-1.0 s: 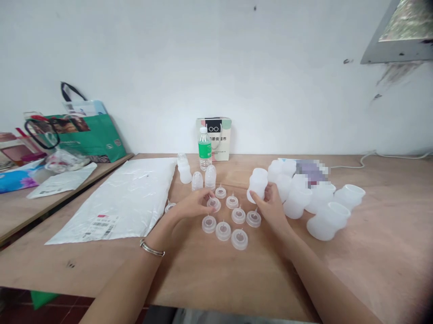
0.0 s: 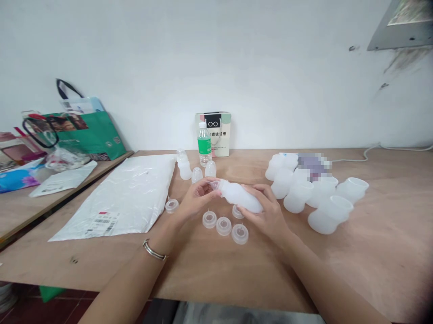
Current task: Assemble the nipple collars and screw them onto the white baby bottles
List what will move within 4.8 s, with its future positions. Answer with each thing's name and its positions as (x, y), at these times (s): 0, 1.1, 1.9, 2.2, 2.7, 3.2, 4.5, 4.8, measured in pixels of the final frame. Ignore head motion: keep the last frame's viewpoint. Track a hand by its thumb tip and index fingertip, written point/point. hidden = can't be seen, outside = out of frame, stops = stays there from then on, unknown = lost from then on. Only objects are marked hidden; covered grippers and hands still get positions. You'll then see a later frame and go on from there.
white baby bottle: (242, 197) (247, 191) (241, 201) (237, 198) (237, 199) (239, 198) (229, 159) (237, 164)
clear nipple collar: (221, 187) (228, 178) (222, 188) (219, 183) (220, 185) (221, 184) (222, 150) (225, 152)
clear dome cap: (197, 174) (197, 174) (197, 174) (195, 174) (194, 174) (202, 168) (219, 145) (222, 147)
left hand: (221, 192)/(222, 183) (210, 178)/(213, 173) (222, 191)/(225, 189) (202, 178)/(209, 171) (198, 176)/(190, 168) (206, 176)/(198, 157) (234, 165)/(219, 135) (240, 168)/(240, 142)
right hand: (242, 205)/(241, 187) (242, 200)/(247, 184) (236, 212)/(237, 196) (234, 210)/(237, 193) (234, 209)/(237, 193) (235, 209)/(238, 193) (265, 192)/(273, 179) (268, 192)/(269, 182)

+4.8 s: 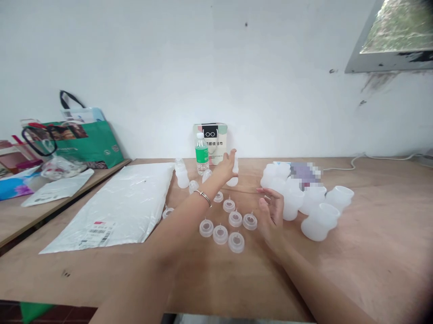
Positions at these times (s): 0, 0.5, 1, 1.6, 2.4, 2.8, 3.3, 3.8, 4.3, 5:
white baby bottle: (292, 200) (292, 200) (286, 199) (265, 189) (251, 192) (240, 198) (231, 204) (231, 207) (231, 208) (228, 213)
clear nipple collar: (222, 163) (226, 165) (230, 168) stops
clear nipple collar: (206, 228) (206, 228) (206, 228) (206, 228) (206, 228) (206, 206) (213, 198) stops
clear dome cap: (219, 158) (225, 160) (230, 163) stops
left hand: (236, 177)/(235, 153) (238, 177)/(233, 152) (202, 187)/(204, 181) (214, 207)/(217, 190) (199, 241)/(209, 213) (207, 210)/(208, 201) (214, 201)/(215, 194) (215, 206)/(215, 186) (212, 203)/(211, 183) (215, 204)/(220, 198)
right hand: (262, 200)/(263, 191) (255, 200)/(256, 192) (283, 190)/(287, 182) (278, 196)/(289, 188) (242, 194)/(249, 184) (235, 206)/(244, 191) (237, 211)/(235, 198) (228, 216)/(230, 201) (227, 216)/(231, 201) (227, 218)/(226, 211)

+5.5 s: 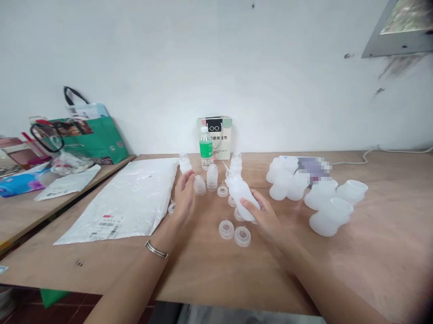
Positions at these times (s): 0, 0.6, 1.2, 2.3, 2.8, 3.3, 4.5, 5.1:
white baby bottle: (243, 197) (243, 197) (241, 202) (182, 183) stops
white baby bottle: (330, 217) (330, 217) (330, 217) (330, 217) (330, 217) (294, 201) (252, 201) (252, 202)
clear nipple collar: (233, 181) (231, 182) (229, 185) (178, 172) stops
clear nipple collar: (226, 229) (226, 229) (226, 229) (226, 229) (226, 229) (225, 229) (230, 195) (231, 193)
clear dome cap: (199, 183) (209, 160) (223, 178) (177, 166) stops
left hand: (194, 174)/(194, 170) (205, 159)/(205, 150) (225, 181)/(224, 169) (184, 177)/(174, 159) (207, 197)/(205, 177) (229, 246)/(232, 222) (235, 195)/(230, 195) (233, 199)/(226, 175)
right hand: (241, 198)/(237, 193) (240, 199)/(237, 194) (238, 205)/(236, 199) (256, 193)/(254, 187) (332, 216)/(373, 209) (282, 207)/(292, 198) (254, 208)/(252, 191) (250, 210)/(251, 192)

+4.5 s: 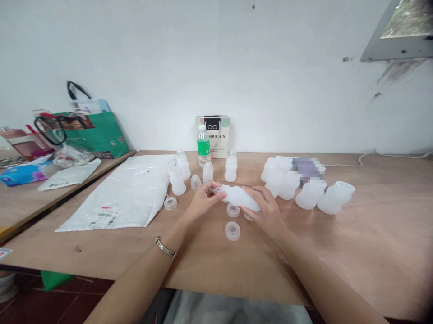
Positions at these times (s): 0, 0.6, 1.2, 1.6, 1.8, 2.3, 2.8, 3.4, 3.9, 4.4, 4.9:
white baby bottle: (242, 198) (242, 199) (241, 200) (242, 200) (242, 204) (240, 216) (240, 219) (239, 227) (236, 211) (241, 209) (233, 212)
clear nipple collar: (222, 192) (222, 190) (222, 188) (225, 188) (227, 189) (223, 196) (223, 196) (225, 200) (232, 188) (235, 187) (223, 197)
clear dome cap: (196, 182) (196, 182) (196, 182) (196, 182) (196, 182) (196, 182) (196, 182) (196, 182) (196, 181) (196, 172) (217, 189)
left hand: (226, 192)/(222, 192) (224, 195)/(218, 173) (226, 198)/(226, 179) (226, 191)/(224, 191) (226, 191)/(229, 188) (226, 195)/(231, 192) (223, 198)/(233, 191) (228, 204)/(237, 200) (208, 179)/(207, 168) (201, 176)/(196, 165) (217, 193)/(217, 178)
right hand: (243, 205)/(243, 189) (239, 206)/(242, 189) (237, 208)/(240, 191) (238, 207)/(241, 192) (240, 204)/(237, 201) (237, 204)/(228, 216) (240, 209)/(225, 219) (237, 223)/(223, 222) (235, 211)/(230, 206) (235, 210)/(233, 198) (228, 220)/(226, 205)

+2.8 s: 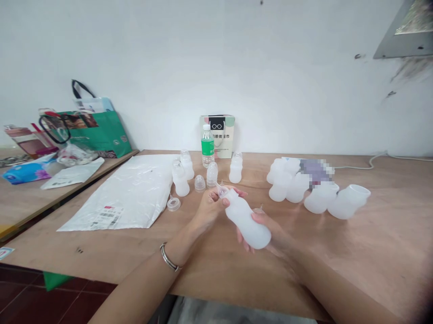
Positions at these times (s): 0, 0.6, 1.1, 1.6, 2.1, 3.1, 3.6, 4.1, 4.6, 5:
white baby bottle: (248, 223) (248, 232) (245, 215) (250, 212) (242, 214) (240, 208) (200, 185) stops
white baby bottle: (297, 187) (297, 187) (297, 187) (297, 187) (297, 187) (297, 187) (297, 187) (297, 187) (299, 188) (312, 181)
clear nipple collar: (230, 198) (233, 202) (239, 190) (243, 188) (230, 198) (232, 193) (198, 174) stops
clear dome cap: (200, 182) (200, 182) (201, 181) (200, 172) (224, 190) (230, 186) (196, 168) stops
left hand: (231, 200)/(240, 193) (237, 207)/(245, 202) (213, 179)/(212, 168) (205, 176)/(201, 164) (223, 195)/(224, 179) (244, 219)/(229, 180) (208, 184)/(191, 158) (207, 188)/(191, 163) (201, 178)/(186, 160) (180, 173)/(170, 159)
right hand: (249, 213)/(232, 222) (246, 227)/(229, 226) (243, 214)/(237, 208) (243, 213)/(239, 200) (235, 224)/(233, 207) (235, 221)/(234, 199) (261, 200)/(264, 187) (315, 182)/(331, 176) (301, 184)/(307, 180) (311, 181)/(318, 178)

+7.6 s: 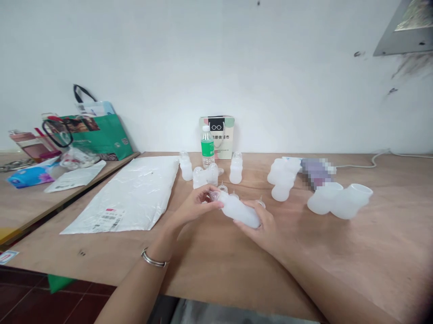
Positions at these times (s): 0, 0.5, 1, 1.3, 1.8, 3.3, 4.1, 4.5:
white baby bottle: (200, 182) (200, 182) (178, 183) (177, 178) (175, 181) stops
white baby bottle: (241, 212) (246, 205) (249, 201) (250, 201) (241, 206) (240, 221) (236, 217) (235, 219)
clear nipple collar: (199, 176) (199, 176) (175, 174) stops
clear nipple collar: (221, 197) (233, 186) (239, 183) (240, 183) (227, 190) (227, 198) stops
clear dome cap: (198, 171) (198, 171) (173, 168) stops
clear dome cap: hidden hidden (204, 187) (204, 187) (204, 187) (204, 187) (201, 181) (220, 189)
left hand: (223, 204)/(222, 198) (204, 182)/(192, 167) (185, 183)/(171, 175) (184, 174)/(160, 164) (227, 192)/(220, 178) (230, 201)/(239, 195) (200, 177)/(199, 174) (220, 192)/(221, 180)
right hand: (239, 219)/(239, 205) (247, 208)/(245, 201) (250, 204)/(248, 200) (249, 204)/(248, 198) (240, 214)/(242, 203) (236, 225)/(231, 219) (232, 223)/(229, 207) (231, 226)/(228, 212)

